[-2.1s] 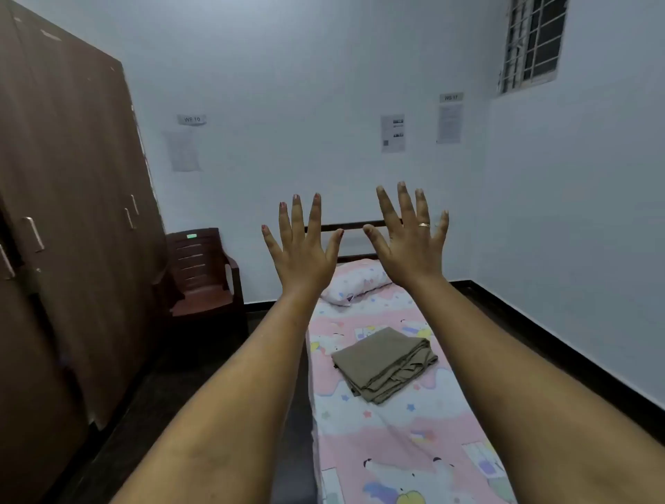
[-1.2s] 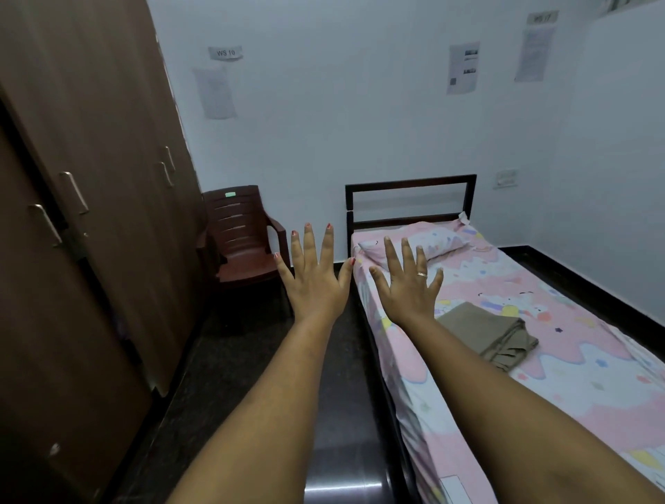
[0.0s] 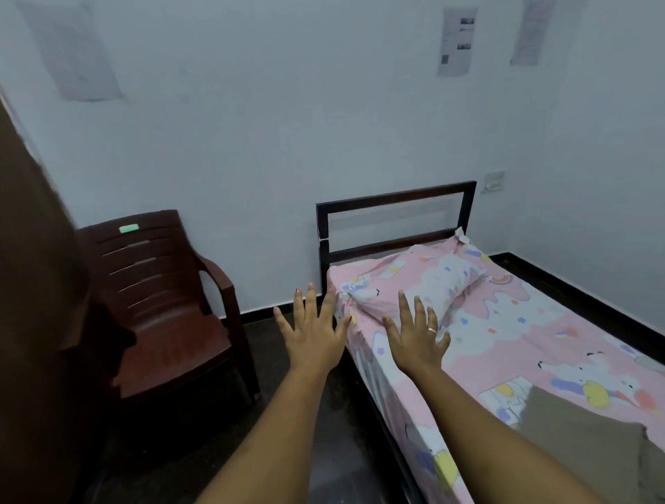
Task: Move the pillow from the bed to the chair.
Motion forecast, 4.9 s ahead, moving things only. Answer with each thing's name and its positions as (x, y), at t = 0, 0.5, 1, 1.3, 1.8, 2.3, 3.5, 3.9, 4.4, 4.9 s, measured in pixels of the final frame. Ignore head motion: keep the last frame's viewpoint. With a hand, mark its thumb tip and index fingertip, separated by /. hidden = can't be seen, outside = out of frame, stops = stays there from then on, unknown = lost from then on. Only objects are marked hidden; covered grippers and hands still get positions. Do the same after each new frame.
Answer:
pink unicorn-print pillow: (414, 283) (414, 283) (414, 283) (414, 283) (414, 283) (413, 287) (376, 253) (339, 257) (282, 274) (224, 269)
left hand: (348, 311)/(331, 282) (349, 265)/(340, 250) (367, 236)/(363, 227) (384, 233)/(382, 229) (392, 250)/(389, 252) (397, 263)/(389, 267) (356, 227)/(351, 235) (312, 228)/(312, 232) (243, 237)/(242, 248) (165, 258)/(163, 264)
right hand: (386, 315)/(402, 290) (377, 273)/(391, 262) (392, 241)/(402, 234) (409, 238)/(420, 235) (424, 260)/(437, 263) (439, 278)/(455, 290) (399, 238)/(403, 245) (364, 239)/(369, 244) (306, 244)/(313, 247) (233, 226)/(238, 226)

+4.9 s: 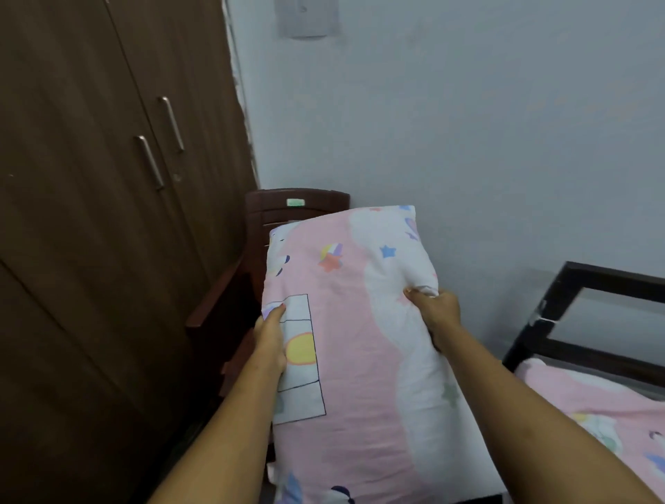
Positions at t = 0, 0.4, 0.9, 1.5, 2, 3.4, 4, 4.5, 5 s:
pink unicorn-print pillow: (362, 358) (346, 294) (317, 254) (289, 235) (297, 230) (307, 238) (296, 227) (313, 233) (313, 233)
left hand: (287, 307)/(285, 308) (283, 309)/(281, 306) (280, 289)/(282, 286) (272, 271)/(277, 265) (298, 267)/(304, 266) (315, 217)/(305, 214) (336, 217)/(332, 208) (418, 269)/(427, 256) (567, 374)/(567, 369)
right hand: (405, 292)/(414, 298) (359, 232)/(368, 233) (302, 207)/(307, 210) (279, 207)/(285, 204) (291, 205)/(296, 200) (338, 210)/(343, 217) (345, 215)/(351, 210) (437, 264)/(451, 254) (619, 390)/(637, 388)

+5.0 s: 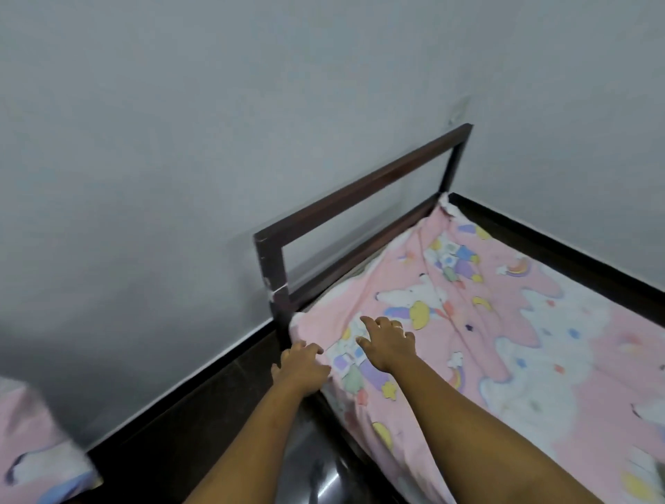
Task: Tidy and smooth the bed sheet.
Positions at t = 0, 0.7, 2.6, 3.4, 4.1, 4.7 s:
pink unicorn-print bed sheet: (519, 369) (519, 369) hidden (422, 329) (481, 364) (475, 372)
left hand: (327, 363)/(322, 349) (350, 311)/(344, 306) unknown
right hand: (360, 335)/(364, 316) (405, 300)/(409, 294) unknown

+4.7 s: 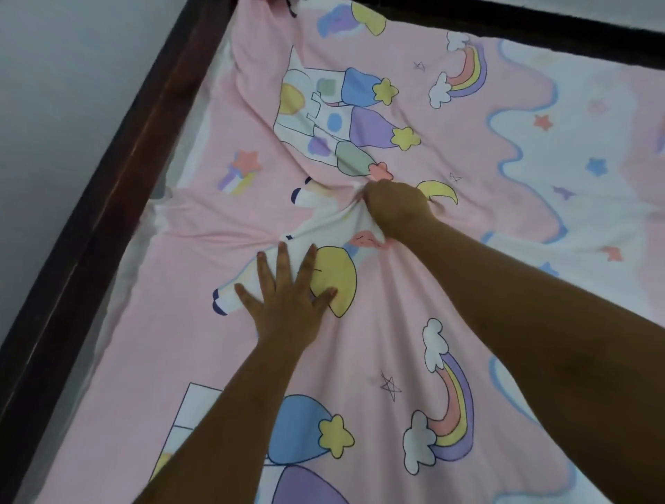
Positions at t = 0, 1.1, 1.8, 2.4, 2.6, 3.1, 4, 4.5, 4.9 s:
pink unicorn-print bed sheet: (436, 270) (378, 231) (374, 241) (393, 278) (425, 298) (523, 378) outside outside (560, 502)
left hand: (333, 285)/(310, 241) (257, 145)/(215, 120) (239, 130)/(230, 110) (282, 297)/(266, 262) (311, 356)/(298, 320) (427, 476)/(409, 420) outside outside outside
right hand: (376, 193)/(370, 190) (373, 127)/(371, 117) (324, 119)/(316, 98) (291, 270)/(294, 233) (322, 322)/(325, 288) (545, 446)/(553, 406) outside outside outside

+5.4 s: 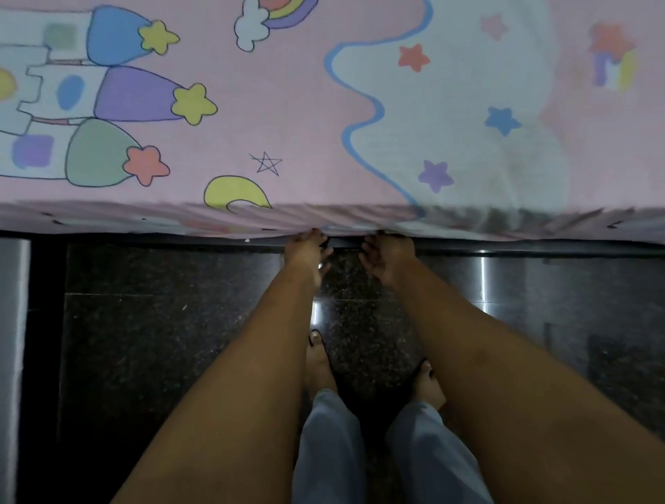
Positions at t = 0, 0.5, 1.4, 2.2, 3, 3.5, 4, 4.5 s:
pink unicorn-print bed sheet: (353, 119) (367, 125) (542, 68) outside outside outside outside outside
left hand: (321, 232)/(323, 232) (318, 236)/(328, 237) (554, 221)/(551, 224) outside outside outside outside outside
right hand: (376, 237)/(371, 234) (375, 234)/(372, 237) outside outside outside outside outside outside

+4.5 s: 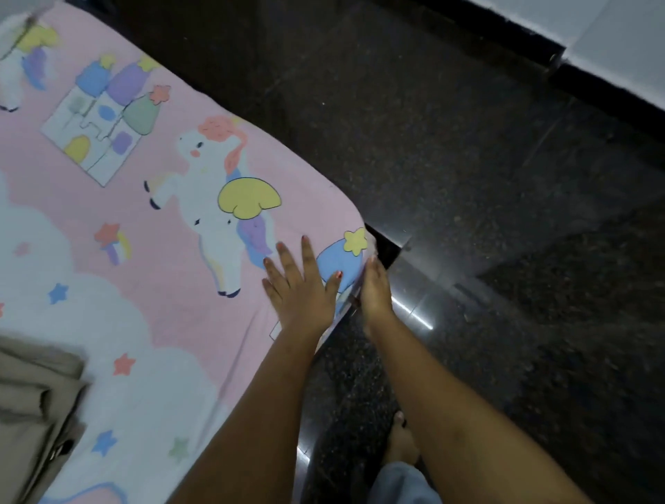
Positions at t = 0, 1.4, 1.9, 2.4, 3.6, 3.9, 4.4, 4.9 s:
pink unicorn-print bed sheet: (146, 281) (155, 270) (170, 276) (159, 283) (181, 329) (199, 329) (160, 361) (146, 379)
left hand: (337, 270)/(301, 238) (362, 266)/(359, 222) (371, 258)/(363, 217) (336, 270)/(334, 244) (299, 379)/(306, 380) (291, 366)/(300, 376) (294, 366)/(302, 382) (300, 376)/(303, 392)
right hand: (366, 253)/(357, 257) (378, 266)/(380, 268) (369, 274)/(365, 281) (376, 269)/(367, 269) (337, 313)/(341, 314) (336, 307)/(336, 313) (333, 308)/(335, 313) (306, 342)/(324, 320)

